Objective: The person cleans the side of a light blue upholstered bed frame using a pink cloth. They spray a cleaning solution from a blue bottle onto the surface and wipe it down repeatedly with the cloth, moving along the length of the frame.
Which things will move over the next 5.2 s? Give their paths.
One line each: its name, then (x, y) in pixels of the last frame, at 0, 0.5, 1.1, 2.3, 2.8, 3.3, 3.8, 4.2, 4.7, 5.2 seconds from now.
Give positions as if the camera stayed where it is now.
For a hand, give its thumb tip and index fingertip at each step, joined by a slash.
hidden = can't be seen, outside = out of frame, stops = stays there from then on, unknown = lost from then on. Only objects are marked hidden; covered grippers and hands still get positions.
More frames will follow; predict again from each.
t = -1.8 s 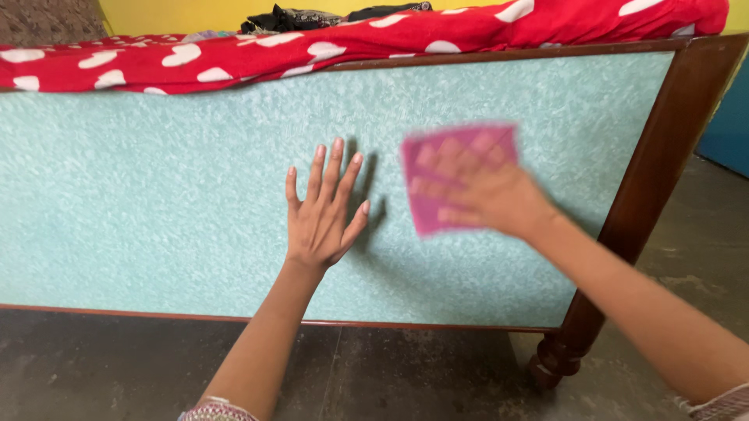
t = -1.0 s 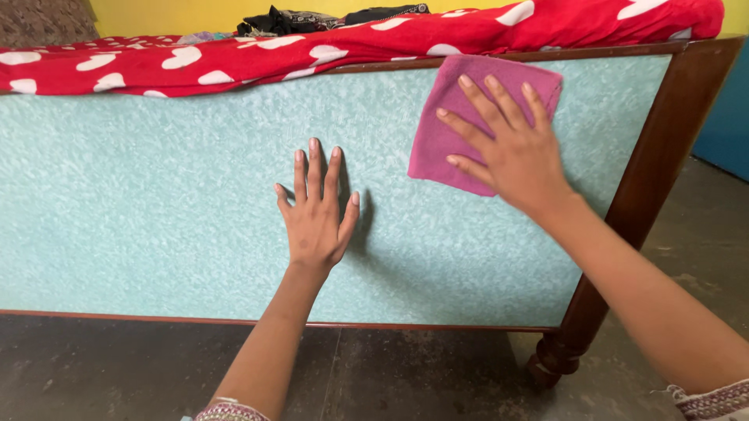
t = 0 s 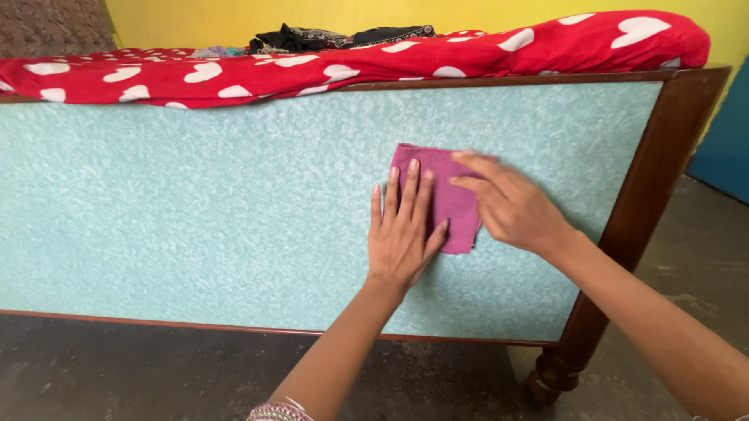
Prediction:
pink folded cloth: (438, 198) (412, 219) (388, 223) (331, 188) (304, 207) (322, 282) (255, 149) (252, 288) (259, 170) (432, 171)
left hand: (442, 227)/(436, 176) (418, 252)/(450, 216) (418, 249)/(422, 210) (375, 202)/(361, 161) (346, 233)/(335, 185) (354, 298)/(340, 262) (288, 166)/(279, 120) (264, 275)/(227, 263) (276, 141)/(226, 138) (430, 162)/(407, 131)
right hand: (479, 197)/(457, 174) (500, 198)/(512, 153) (500, 195)/(511, 151) (499, 196)/(511, 153) (500, 196)/(512, 152) (502, 197)/(514, 154) (499, 198)/(513, 154) (501, 196)/(512, 153) (499, 196)/(512, 154) (494, 196)/(516, 151)

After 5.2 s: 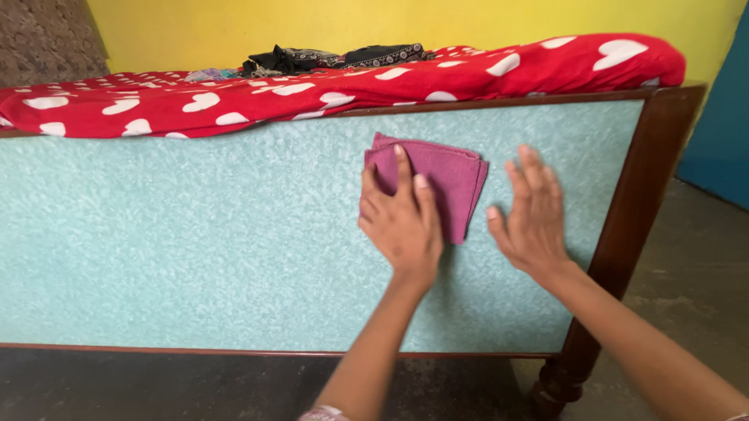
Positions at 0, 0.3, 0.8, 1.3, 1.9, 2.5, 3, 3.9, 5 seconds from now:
pink folded cloth: (425, 188) (446, 195) (568, 178) (396, 166) (564, 151) (455, 164) (432, 170) (385, 162) (354, 169)
left hand: (422, 180)/(399, 151) (408, 194)/(409, 169) (354, 214)/(336, 178) (354, 214)/(337, 181) (352, 215)/(334, 180) (355, 216)/(330, 182) (353, 216)/(328, 181) (353, 216)/(319, 185) (327, 223)/(300, 187)
right hand: (486, 210)/(505, 166) (425, 220)/(417, 176) (529, 207)/(540, 155) (369, 206)/(350, 161) (516, 196)/(518, 139) (434, 212)/(409, 174) (395, 210)/(379, 170) (355, 206)/(332, 168) (337, 207)/(309, 174)

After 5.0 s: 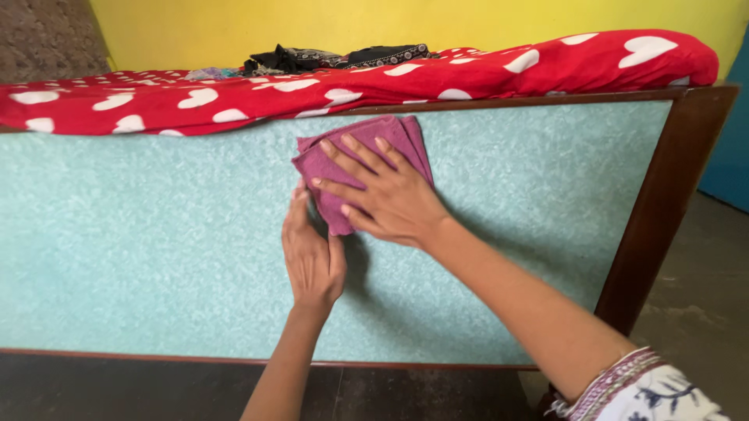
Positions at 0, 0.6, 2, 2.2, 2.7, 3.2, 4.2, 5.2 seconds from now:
pink folded cloth: (363, 172) (383, 182) (300, 186) (165, 192) (426, 213) (189, 217) (462, 220) (439, 234)
left hand: (334, 229)/(305, 191) (397, 209)/(392, 172) (341, 202)/(315, 159) (207, 200)/(169, 162) (463, 235)/(449, 194) (231, 226)/(191, 193) (389, 260)/(390, 217) (353, 306)/(319, 224)
right hand: (345, 212)/(315, 177) (447, 195)/(426, 180) (481, 205)/(475, 167) (481, 205)/(477, 165) (480, 208)/(479, 168) (481, 205)/(475, 168) (439, 267)/(418, 233) (436, 293)/(407, 254)

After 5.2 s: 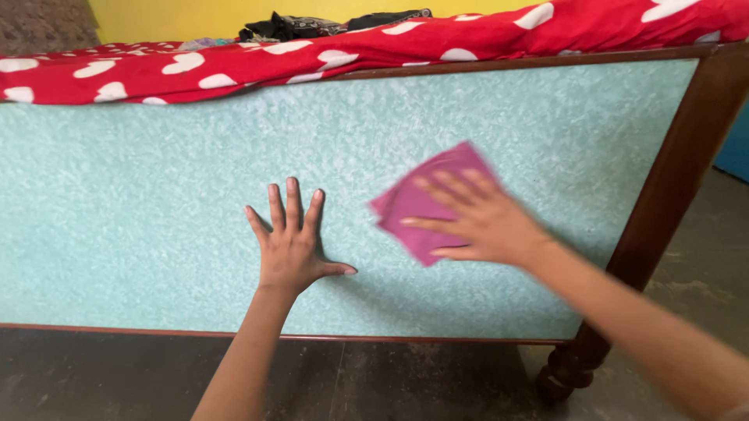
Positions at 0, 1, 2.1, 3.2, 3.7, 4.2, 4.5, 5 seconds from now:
pink folded cloth: (440, 202) (522, 202) (567, 206) (393, 209) (281, 207) (232, 214) (398, 208) (173, 202)
left hand: (352, 276)/(316, 192) (354, 272)/(316, 188) (356, 270)/(316, 186) (411, 245)/(424, 199) (316, 227)/(297, 186) (274, 247)/(269, 205) (419, 243)/(427, 198) (224, 237)/(215, 187)
right hand: (436, 262)/(407, 223) (521, 257)/(485, 233) (581, 262)/(541, 234) (449, 214)/(431, 189) (466, 219)/(442, 192) stops

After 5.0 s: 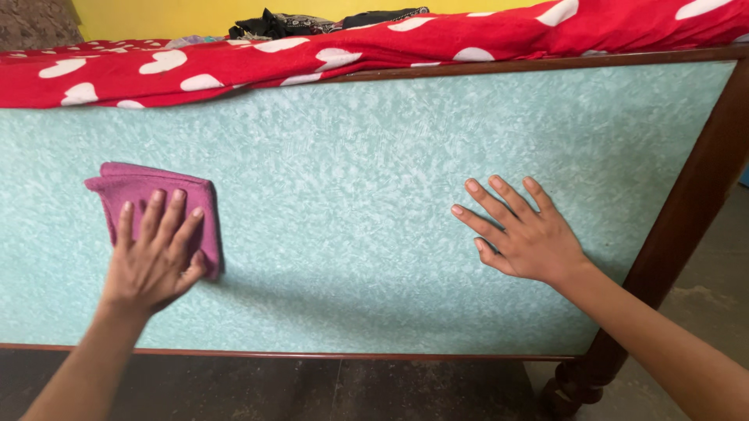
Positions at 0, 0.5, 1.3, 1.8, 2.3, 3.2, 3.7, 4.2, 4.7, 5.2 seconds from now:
pink folded cloth: (157, 221) (388, 225) (404, 203) (400, 206) (588, 206) (535, 222) (438, 233) (562, 269) (423, 289) (541, 297)
left hand: (214, 258)/(204, 204) (417, 268)/(424, 211) (435, 252)/(446, 193) (422, 244)/(393, 178) (308, 300)/(260, 204) (307, 302)/(261, 208) (304, 301)/(257, 206) (318, 329)/(299, 265) (328, 337)/(298, 257) (329, 341)/(302, 261)
right hand: (478, 236)/(453, 206) (481, 238)/(473, 198) (489, 248)/(492, 215) (401, 225)/(395, 171) (542, 254)/(529, 204) (521, 286)/(494, 241) (420, 293)/(397, 247) (566, 329)/(519, 294) (439, 346)/(394, 314) (556, 346)/(508, 323)

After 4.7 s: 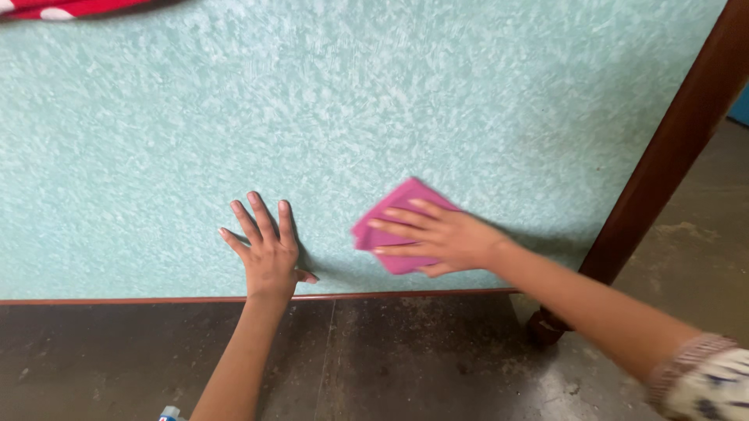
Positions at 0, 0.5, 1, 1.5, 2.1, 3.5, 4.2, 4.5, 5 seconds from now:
pink folded cloth: (408, 226) (526, 228) (379, 236) (523, 239) (370, 261) (395, 263) (385, 263) (303, 267) (351, 275)
left hand: (316, 278)/(278, 199) (317, 281)/(282, 202) (318, 279)/(279, 200) (318, 278)/(285, 199) (316, 280)/(280, 200) (390, 293)/(396, 262) (409, 289)/(426, 257) (332, 257)/(299, 236) (338, 252)/(304, 268)
right hand: (425, 280)/(379, 250) (539, 274)/(493, 254) (405, 285)/(353, 258) (531, 278)/(490, 263) (399, 281)/(355, 276) (436, 259)/(401, 254) (491, 271)/(454, 256) stops

